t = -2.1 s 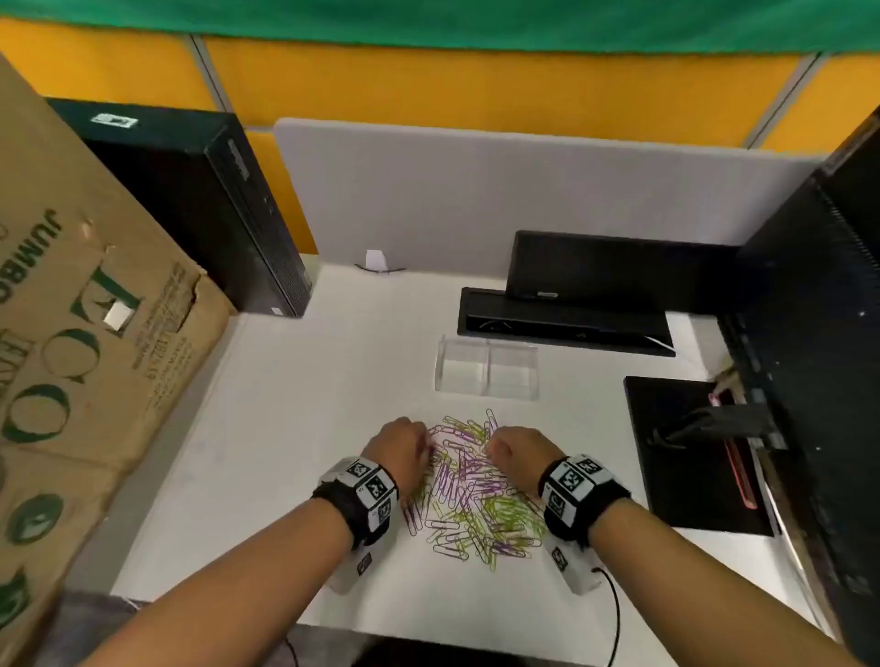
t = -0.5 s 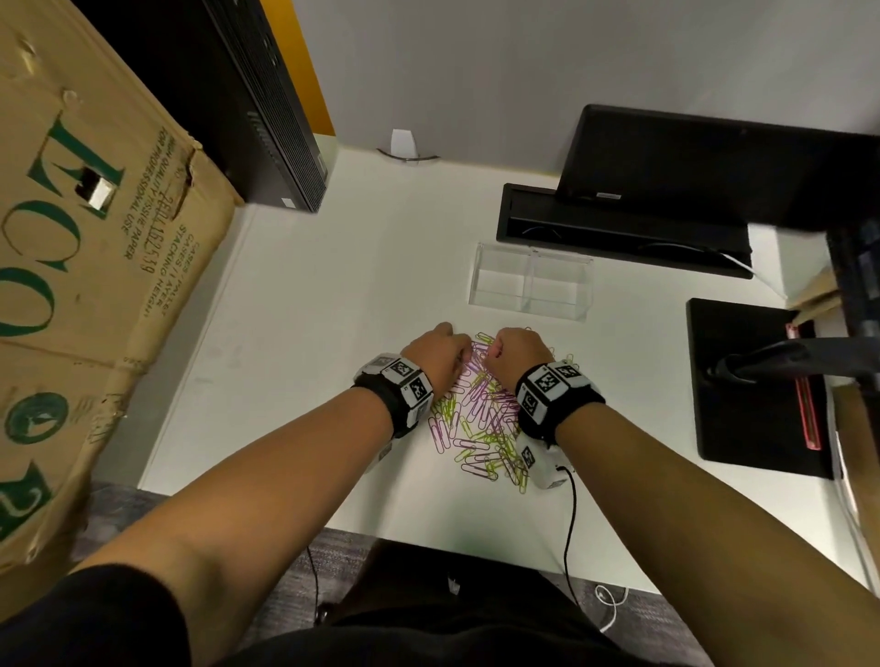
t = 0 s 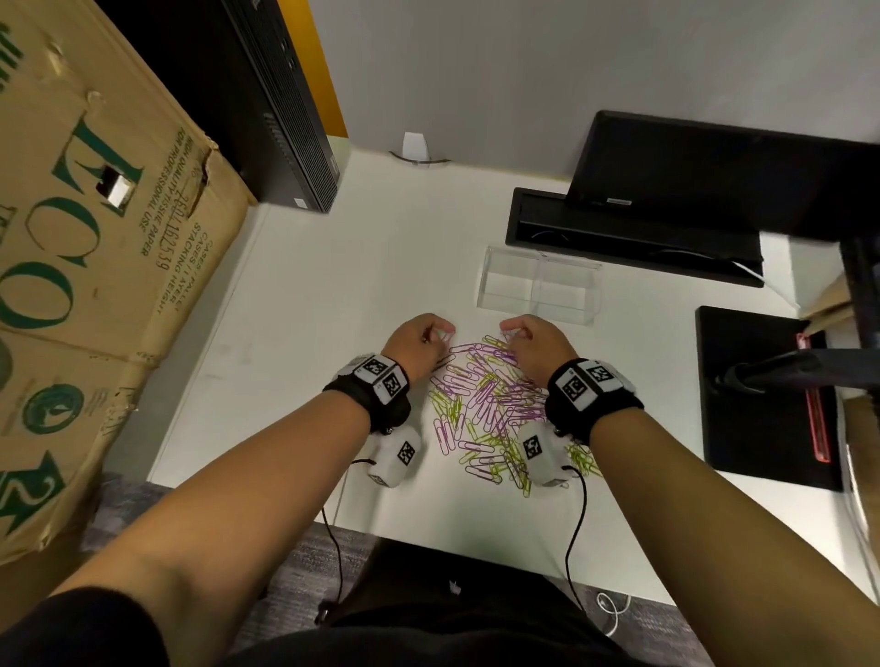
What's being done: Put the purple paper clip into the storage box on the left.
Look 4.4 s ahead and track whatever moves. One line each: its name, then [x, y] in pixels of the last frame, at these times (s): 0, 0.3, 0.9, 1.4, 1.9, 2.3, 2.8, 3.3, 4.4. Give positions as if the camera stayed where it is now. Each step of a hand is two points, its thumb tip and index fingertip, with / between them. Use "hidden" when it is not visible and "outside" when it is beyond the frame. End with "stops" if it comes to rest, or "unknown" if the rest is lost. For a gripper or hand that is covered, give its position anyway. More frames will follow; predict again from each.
small bunch of purple paper clips: hidden hidden hidden [525, 273] [510, 284] [510, 284] [510, 284] [510, 284] hidden
left hand: [438, 340]/[454, 335] [421, 350]/[441, 355] [440, 363]/[438, 362] [440, 339]/[452, 328] [451, 323]/[472, 325] [468, 342]/[463, 340] [466, 333]/[461, 342] [479, 284]/[503, 282] [481, 342]/[485, 343]
right hand: [516, 334]/[500, 329] [477, 338]/[497, 357] [497, 351]/[497, 359] [537, 271]/[519, 265] [526, 305]/[512, 308] [515, 353]/[516, 358] [555, 334]/[555, 346] [545, 340]/[552, 358] [551, 350]/[566, 366]

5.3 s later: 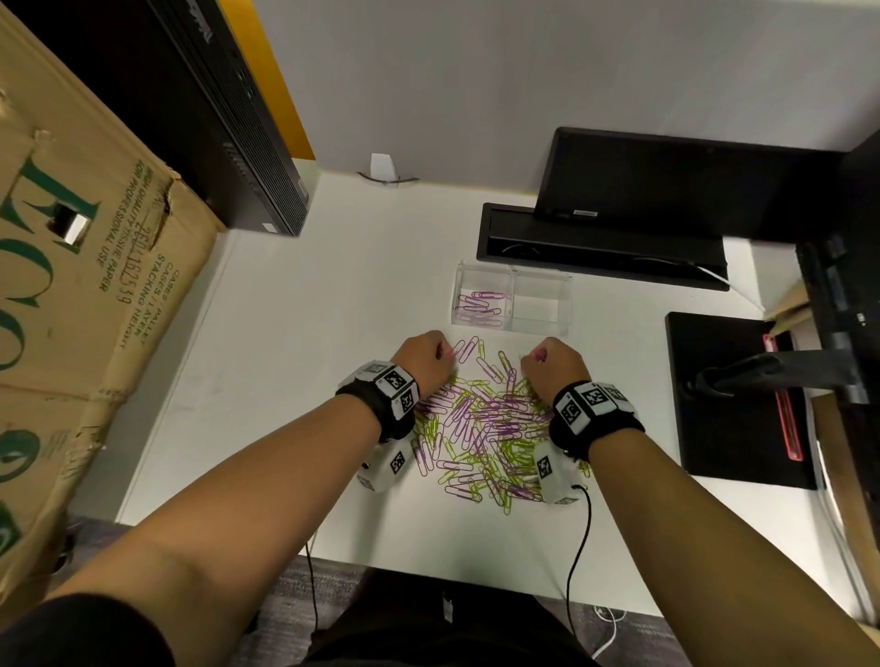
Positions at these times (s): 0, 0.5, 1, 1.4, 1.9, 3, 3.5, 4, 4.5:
small bunch of purple paper clips: [539, 355] [515, 359] [539, 372] hidden hidden [529, 360] [543, 359] [521, 371] [485, 280]
left hand: [448, 350]/[450, 359] [445, 338]/[461, 340] [468, 352]/[463, 356] [457, 350]/[471, 340] [486, 355]/[485, 356] [450, 368]/[460, 369] [470, 397]/[461, 391] [460, 377]/[454, 385] [430, 343]/[450, 356]
right hand: [526, 357]/[534, 365] [509, 361]/[514, 368] [539, 356]/[534, 354] [550, 360]/[554, 372] [520, 380]/[530, 393] [511, 367]/[516, 366] [522, 366]/[529, 372] [509, 378]/[521, 383] [490, 288]/[473, 282]

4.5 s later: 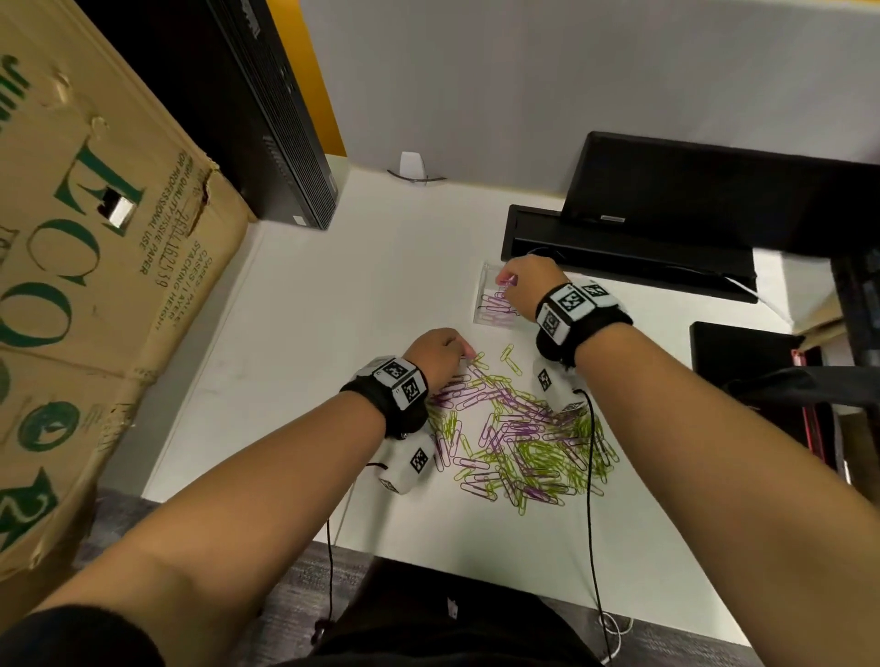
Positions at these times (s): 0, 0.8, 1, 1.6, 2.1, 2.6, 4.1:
left hand: [453, 340]/[471, 354] [511, 306]/[529, 297] [502, 303]/[508, 303] [448, 390]/[446, 383] [445, 387]/[444, 389] [439, 372]/[442, 361] [429, 351]/[447, 354]
right hand: [514, 288]/[498, 281] [496, 391]/[487, 388] [501, 390]/[494, 396] [483, 382]/[482, 379] [502, 371]/[512, 366] [492, 372]/[498, 376] [478, 378]/[483, 382]

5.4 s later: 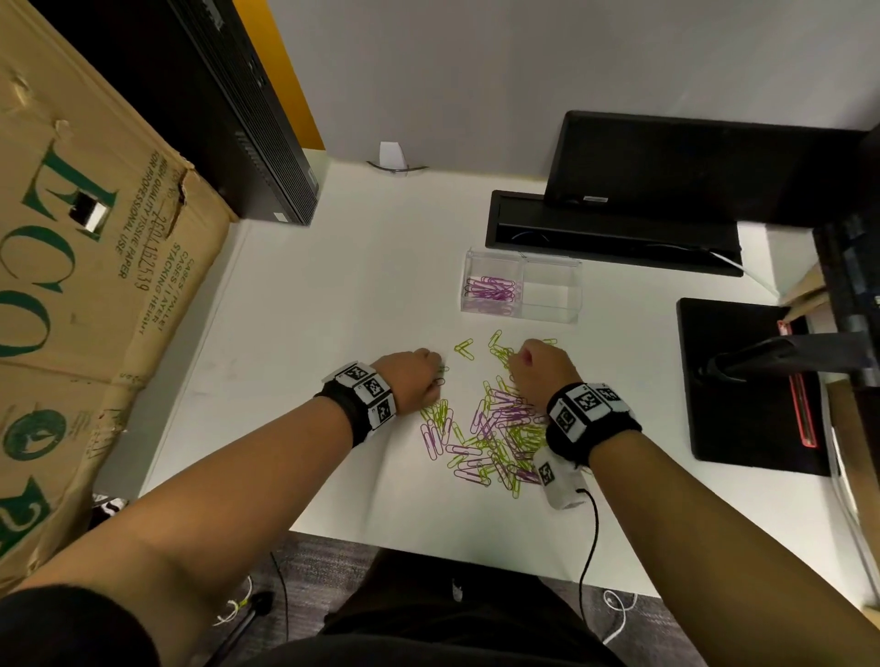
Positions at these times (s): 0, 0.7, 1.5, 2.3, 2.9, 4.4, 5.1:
small bunch of purple paper clips: hidden hidden hidden hidden [523, 392] [538, 366] [517, 407]
left hand: [441, 382]/[431, 370] [429, 321]/[442, 322] [499, 291]/[509, 277] [480, 407]/[474, 402] [462, 377]/[465, 390] [488, 422]/[481, 417] [441, 388]/[462, 379]
right hand: [517, 357]/[524, 370] [497, 278]/[485, 269] [519, 400]/[515, 394] [551, 360]/[538, 360] [513, 394]/[518, 394] [520, 373]/[511, 361] [511, 416]/[511, 415]

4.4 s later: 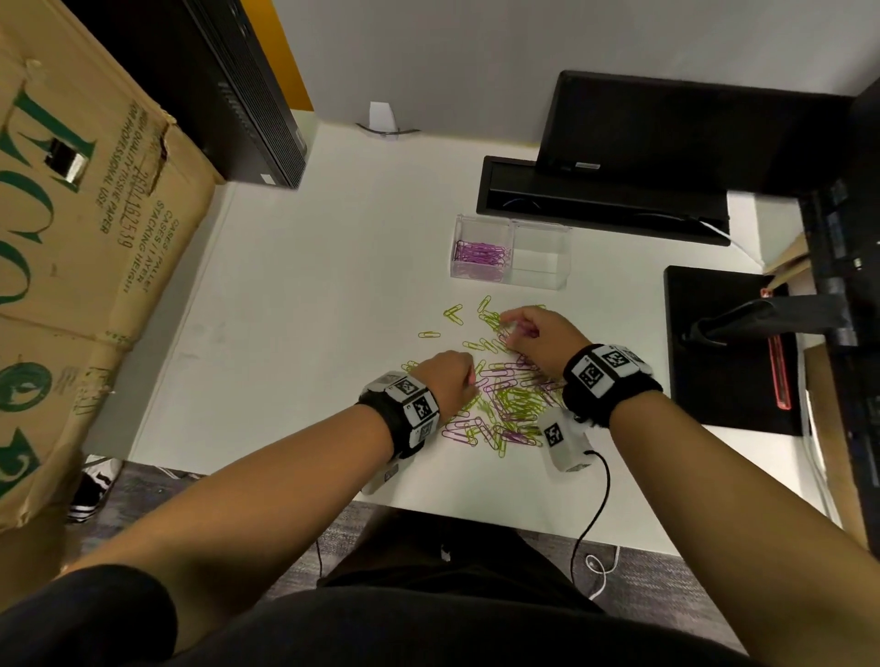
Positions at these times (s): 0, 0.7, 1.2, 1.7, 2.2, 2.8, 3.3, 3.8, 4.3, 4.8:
small bunch of purple paper clips: [525, 330] [505, 370] [506, 332] [466, 356] hidden hidden hidden [496, 229] hidden hidden
left hand: [476, 385]/[469, 380] [430, 351]/[451, 342] [417, 400]/[421, 391] [421, 397]/[418, 395] [428, 354]/[420, 349] [485, 236]/[485, 235] [483, 246]/[496, 239] [466, 357]/[468, 357] [504, 364]/[498, 358] [483, 350]/[482, 336]
right hand: [508, 337]/[499, 325] [499, 379]/[498, 378] [485, 342]/[483, 343] [449, 370]/[448, 368] [468, 364]/[461, 370] [465, 369]/[469, 361] [469, 364]/[474, 365] [502, 231]/[485, 233] [503, 231]/[490, 230] [525, 358]/[522, 351]

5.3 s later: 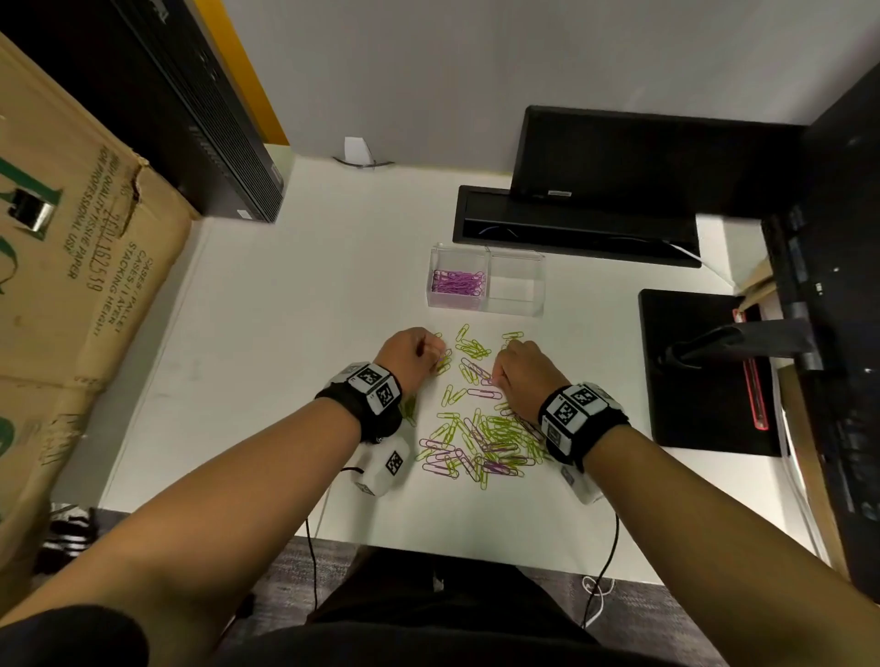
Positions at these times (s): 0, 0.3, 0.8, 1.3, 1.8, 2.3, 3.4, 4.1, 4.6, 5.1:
small bunch of purple paper clips: hidden hidden hidden [496, 349] hidden hidden hidden hidden hidden [571, 378]
left hand: [432, 346]/[443, 350] [423, 357]/[445, 348] [461, 378]/[459, 381] [474, 381]/[477, 377] [485, 383]/[477, 384] [494, 349]/[507, 353] [510, 350]/[508, 355] [517, 405]/[513, 401] [512, 392]/[506, 395] [512, 358]/[523, 352]
right hand: [503, 377]/[498, 380] [511, 348]/[493, 343] [475, 366]/[480, 366] [494, 354]/[493, 361] [557, 339]/[567, 358] [536, 362]/[553, 378] [555, 375]/[545, 369] [574, 359]/[559, 349] [529, 413]/[539, 403] [545, 383]/[549, 386]

